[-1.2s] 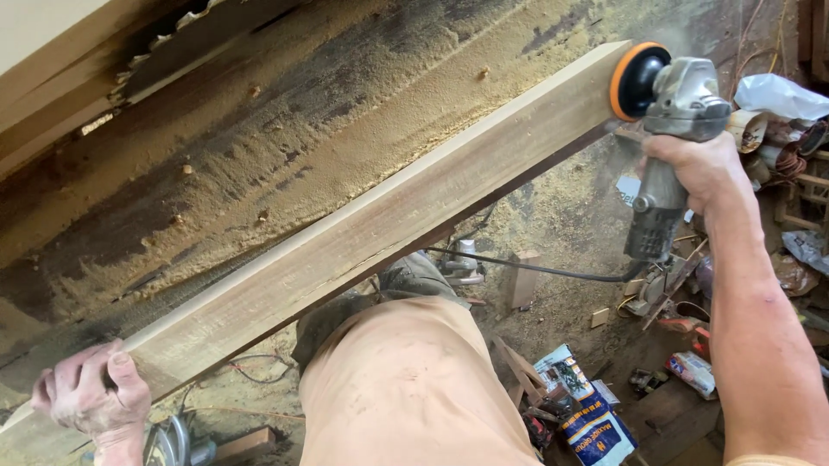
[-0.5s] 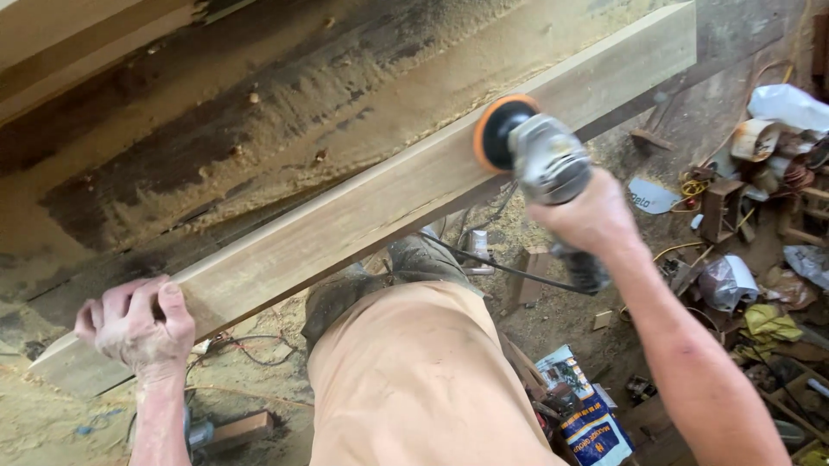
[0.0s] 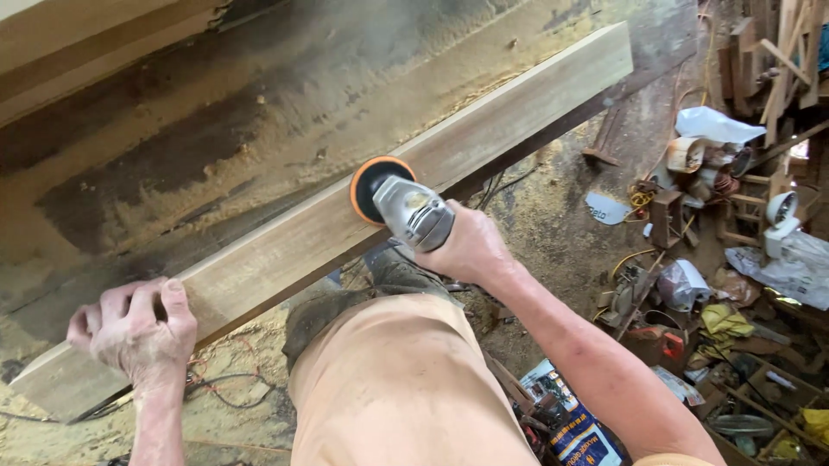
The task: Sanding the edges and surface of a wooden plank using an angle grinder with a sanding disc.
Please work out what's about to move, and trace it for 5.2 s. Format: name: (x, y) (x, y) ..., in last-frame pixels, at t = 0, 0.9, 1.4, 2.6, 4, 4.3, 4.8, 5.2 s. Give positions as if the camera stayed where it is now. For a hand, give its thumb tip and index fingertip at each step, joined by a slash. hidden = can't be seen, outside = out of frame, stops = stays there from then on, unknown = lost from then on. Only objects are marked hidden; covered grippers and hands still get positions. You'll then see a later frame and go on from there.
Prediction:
angle grinder with orange sanding disc: (412, 214) (641, 71) (658, 75) (354, 231) (662, 70) (642, 117) (523, 164) (419, 207)
left hand: (163, 284)/(162, 285) (163, 294)/(152, 295) (163, 291)/(155, 292) (163, 281)/(162, 283) (150, 284)/(139, 289) (152, 285)/(145, 285) (160, 273)/(150, 276) (159, 273)/(157, 276)
right hand: (418, 251)/(430, 222) (617, 94)/(622, 87) (622, 97)/(637, 89) (370, 269)/(390, 235) (640, 93)/(644, 82) (620, 141)/(628, 132) (512, 203)/(517, 189) (417, 254)/(432, 228)

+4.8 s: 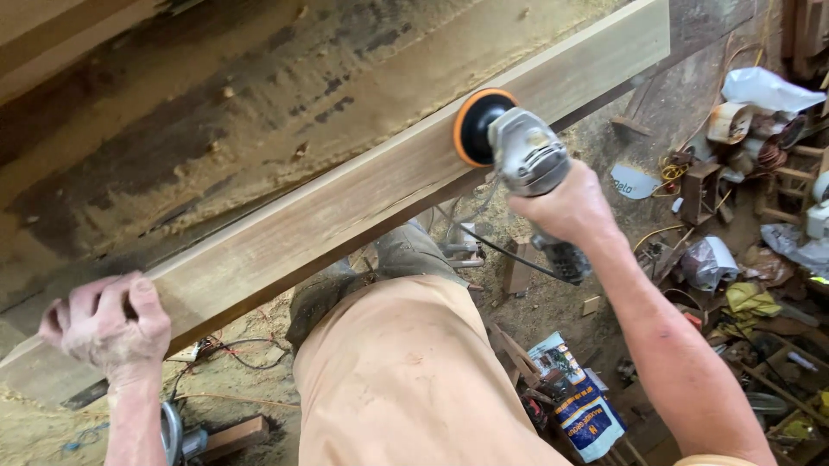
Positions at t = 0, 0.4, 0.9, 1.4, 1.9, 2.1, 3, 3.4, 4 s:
angle grinder with orange sanding disc: (528, 160) (405, 212) (458, 202) (628, 130) (703, 90) (706, 88) (348, 252) (207, 312) (280, 284)
left hand: (141, 275)/(136, 273) (141, 273)/(141, 275) (131, 273)/(136, 274) (129, 276)/(126, 278) (128, 284)/(121, 284) (137, 287)/(134, 292) (92, 346)/(33, 325) (100, 417)/outside (66, 363)/(8, 360)
right hand: (513, 206)/(521, 188) (402, 264)/(421, 233) (452, 261)/(464, 222) (603, 165)/(608, 151) (672, 117)/(680, 107) (674, 112)/(685, 100) (336, 304)/(360, 278) (210, 369)/(244, 326) (278, 339)/(295, 303)

